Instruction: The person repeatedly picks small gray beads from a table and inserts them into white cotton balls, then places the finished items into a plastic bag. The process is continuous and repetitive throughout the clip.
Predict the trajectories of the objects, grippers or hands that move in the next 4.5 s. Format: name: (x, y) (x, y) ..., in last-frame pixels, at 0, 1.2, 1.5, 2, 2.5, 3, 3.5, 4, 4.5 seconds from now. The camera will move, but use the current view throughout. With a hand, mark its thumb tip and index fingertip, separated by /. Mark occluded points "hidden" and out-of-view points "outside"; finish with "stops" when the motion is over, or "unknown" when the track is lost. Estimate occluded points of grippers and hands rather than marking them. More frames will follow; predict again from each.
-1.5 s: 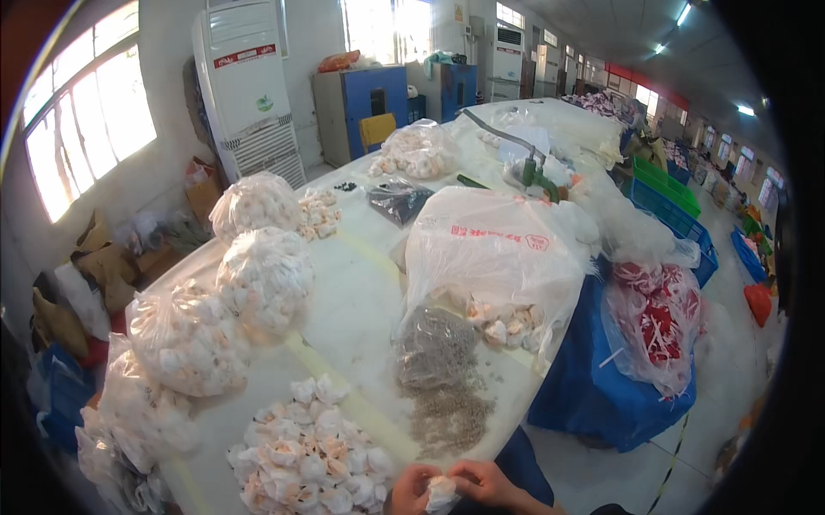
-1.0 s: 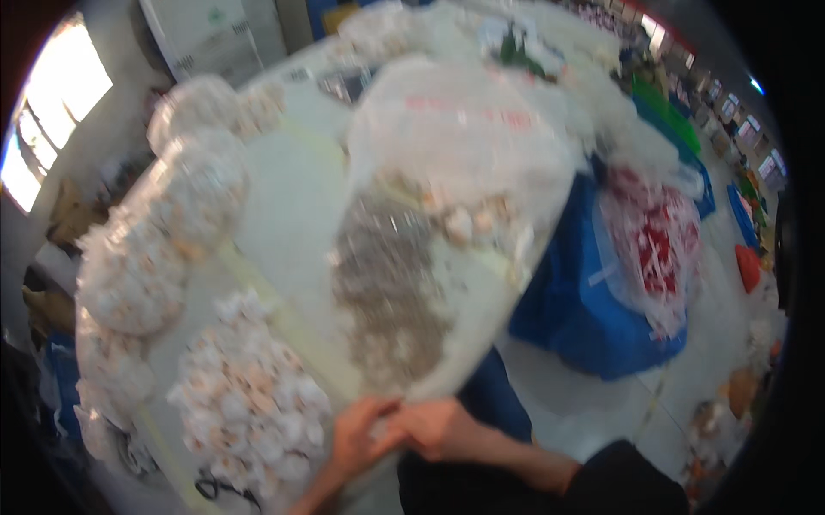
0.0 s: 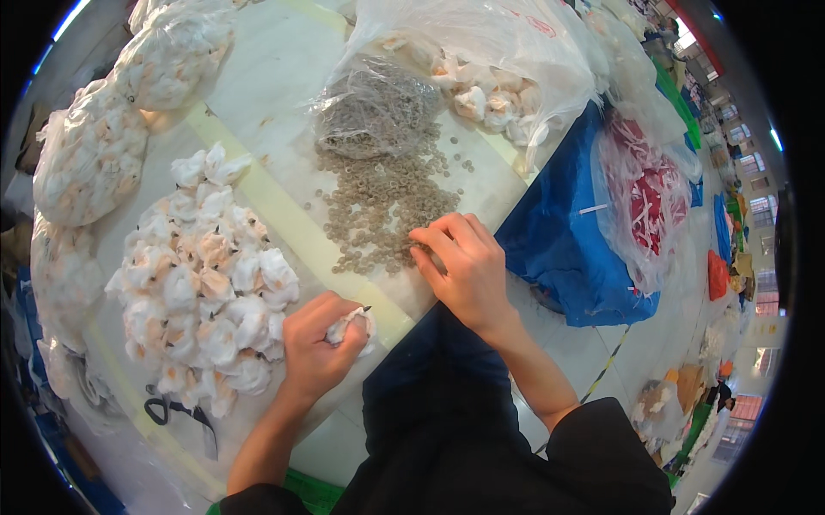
white and peach fabric piece: (352, 330) (350, 328) (350, 328) (359, 326) (366, 326) (366, 328) (367, 332) stops
left hand: (354, 322)/(357, 313) (357, 325)/(361, 314) (361, 326)/(363, 314) (367, 322)/(368, 309) (375, 324)/(373, 305) (376, 324)/(374, 307) (378, 323)/(377, 313) (380, 324)/(382, 315) (374, 331)/(378, 320)
right hand: (422, 249)/(421, 238) (377, 314)/(371, 307) (375, 321)/(373, 310) (386, 321)/(383, 309) (389, 322)/(388, 310) (390, 319)/(387, 307) (393, 323)/(391, 312) (400, 324)/(392, 315) (389, 324)/(387, 324)

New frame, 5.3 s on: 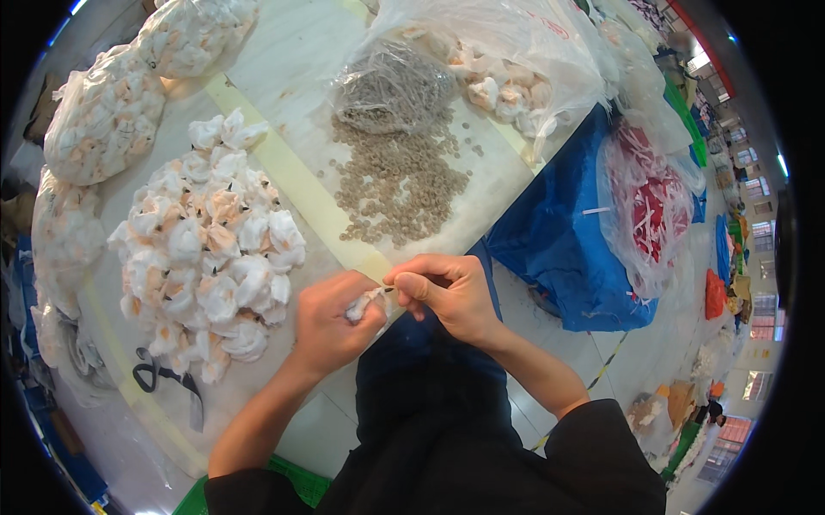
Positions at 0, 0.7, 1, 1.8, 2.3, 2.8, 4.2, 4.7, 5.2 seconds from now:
white and peach fabric piece: (367, 305) (370, 307) (371, 304) (372, 306) (375, 309) (372, 305) (379, 279) (381, 274) (375, 272)
left hand: (373, 300)/(375, 291) (379, 305)/(384, 295) (382, 303)/(381, 297) (381, 302)/(382, 293) (383, 304)/(385, 297) (381, 300)/(384, 291) (374, 297)/(353, 245) (377, 290)/(370, 269) (372, 292)/(349, 252)
right hand: (398, 279)/(386, 283) (398, 291)/(389, 290) (396, 294)/(400, 289) (393, 296)/(401, 288) (398, 302)/(403, 293) (396, 298)/(399, 289) (402, 278)/(409, 278) (404, 278)/(412, 277) (386, 294)/(398, 285)

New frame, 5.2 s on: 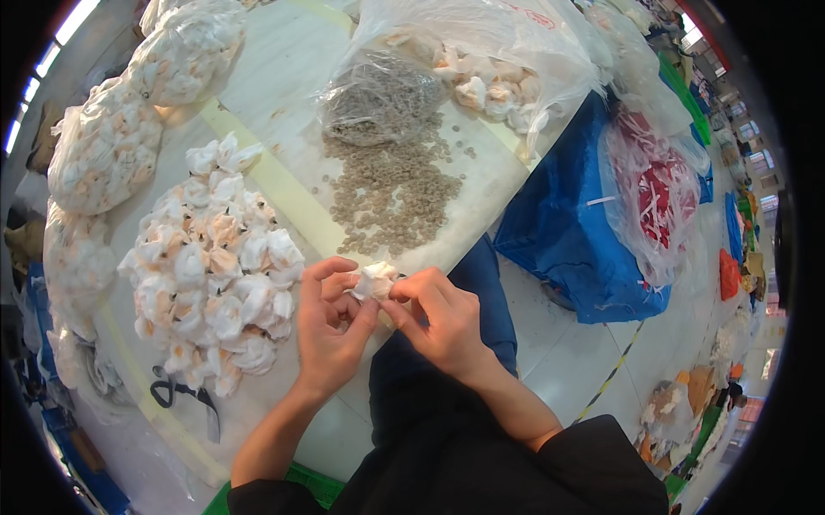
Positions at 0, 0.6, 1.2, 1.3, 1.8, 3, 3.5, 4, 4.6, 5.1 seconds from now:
white and peach fabric piece: (374, 282) (382, 332) (369, 328) (365, 326) (350, 311) (358, 299) (348, 299) (350, 300) (348, 299) (358, 302)
left hand: (373, 301)/(347, 265) (397, 330)/(394, 312) (383, 321)/(385, 310) (378, 321)/(379, 313) (363, 311)/(363, 302) (366, 292)/(367, 290) (355, 289)/(362, 295) (361, 296)/(363, 296) (359, 295)/(359, 293) (364, 300)/(368, 291)
right hand: (386, 303)/(397, 294) (389, 315)/(396, 309) (384, 306)/(395, 299) (382, 302)/(392, 299) (391, 237)/(395, 237) (357, 181)/(359, 172) (356, 181)/(362, 173) (359, 184)/(361, 176) (371, 233)/(371, 226) (374, 279)/(371, 274)

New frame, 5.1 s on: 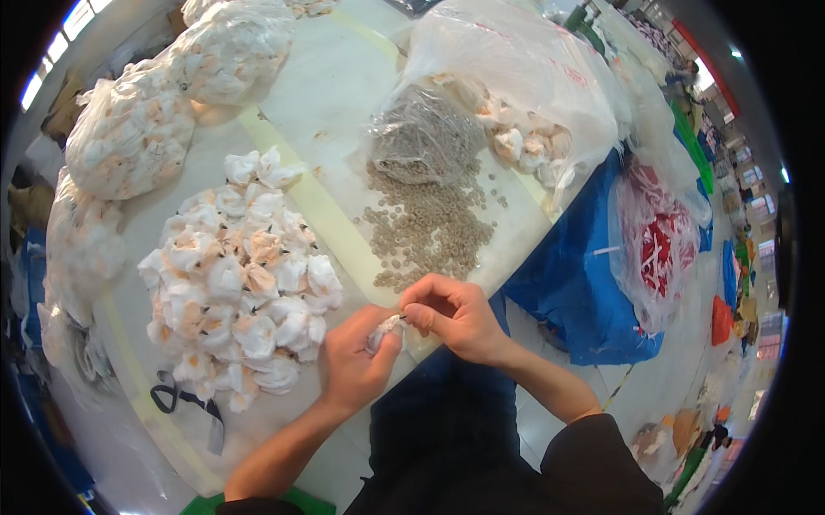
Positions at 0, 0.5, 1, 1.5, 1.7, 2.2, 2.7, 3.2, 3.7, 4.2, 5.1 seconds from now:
bunch of white and peach fabric pieces: (527, 143) (527, 143) (527, 143) (527, 143) (527, 143) (527, 143) (527, 143) (527, 143) (510, 151) (497, 157) (514, 160)
small gray bead: (402, 315) (411, 318) (410, 324) (414, 331) hidden hidden hidden hidden hidden hidden hidden
left hand: (393, 331)/(396, 323) (396, 336)/(402, 327) (399, 336)/(403, 328) (402, 343)/(405, 332) (399, 342)/(401, 334) (396, 338)/(397, 333) (397, 342)/(397, 334) (202, 285)/(186, 245) (261, 317)/(218, 264) (261, 314)/(221, 260) (405, 322)/(389, 250)
right hand: (406, 312)/(402, 307) (419, 313)/(410, 313) (416, 329)/(420, 320) (420, 335)/(428, 327) (419, 335)/(420, 327) (410, 338)/(414, 326) (410, 340)/(418, 330) (482, 159)/(481, 145) (442, 89)/(437, 85) (482, 123)/(482, 120) (468, 284)/(467, 279)

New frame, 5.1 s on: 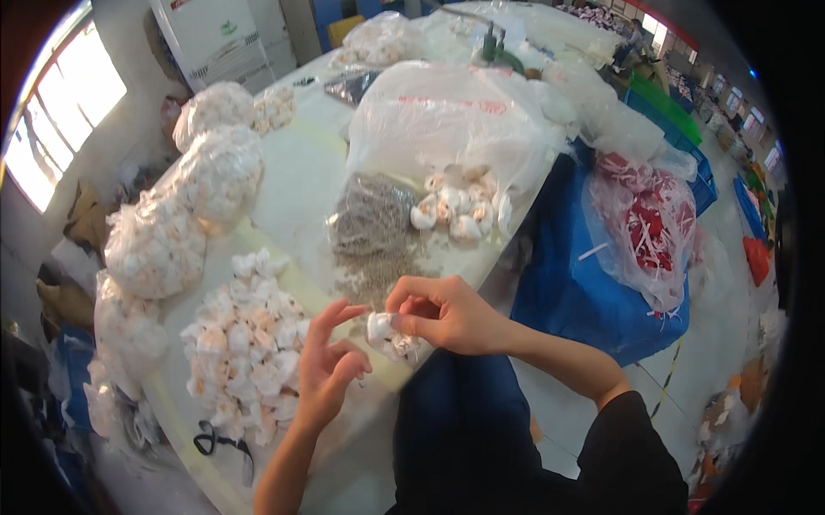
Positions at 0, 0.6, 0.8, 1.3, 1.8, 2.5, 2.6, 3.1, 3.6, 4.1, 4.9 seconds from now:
white and peach fabric piece: (391, 335) (379, 366) (375, 366) (351, 356) (368, 374) (374, 388) (372, 389) (369, 385) (360, 368) (359, 369) (367, 377)
small gray bead: hidden hidden hidden hidden hidden hidden hidden hidden hidden (368, 297) (371, 362)
left hand: (357, 354)/(341, 306) (364, 371)/(368, 354) (365, 372)/(369, 356) (344, 366)/(353, 348) (386, 373)/(373, 349) (379, 384)/(380, 370) (378, 384)/(379, 371) (374, 378)/(373, 370) (362, 359)/(363, 354) (362, 363)/(361, 356) (373, 370)/(373, 365)
right hand: (394, 318)/(398, 315) (378, 341)/(381, 336) (377, 340)/(378, 335) (376, 358)/(386, 351) (379, 372)/(383, 368) (385, 375)/(389, 373) (383, 375)/(387, 372) (380, 367)/(387, 366) (376, 277)/(377, 269) (372, 301)/(371, 296) (377, 366)/(380, 359)

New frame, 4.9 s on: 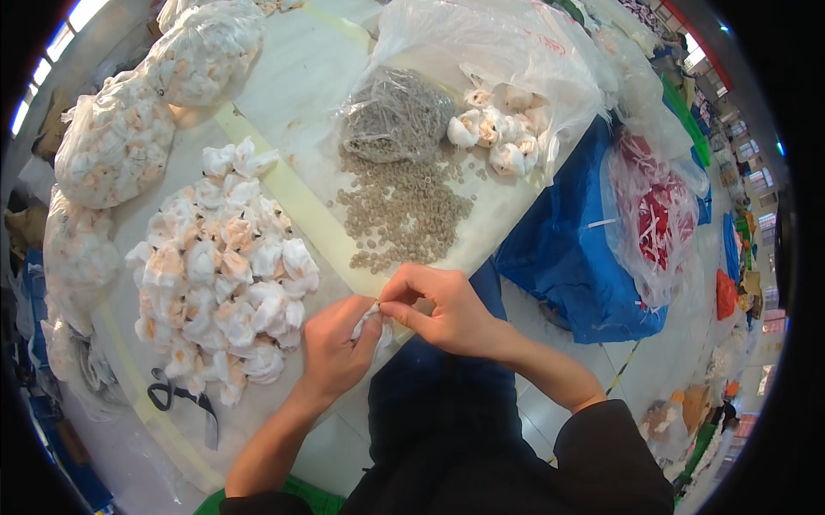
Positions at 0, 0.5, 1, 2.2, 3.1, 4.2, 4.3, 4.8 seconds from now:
white and peach fabric piece: (370, 323) (375, 334) (376, 338) (367, 305) (368, 313) (356, 329) (348, 327) (344, 315)
left hand: (377, 314)/(377, 306) (376, 322)/(375, 313) (383, 323)/(381, 317) (361, 312)/(364, 285) (370, 313)/(362, 295) (362, 320)/(363, 319) (354, 318)/(355, 316) (346, 305)/(350, 298)
right hand: (387, 311)/(391, 302) (385, 315)/(389, 309) (385, 324)/(394, 310) (377, 321)/(378, 287) (380, 313)/(391, 308) (389, 291)/(395, 285) (385, 274)/(391, 267) (371, 267)/(366, 258)

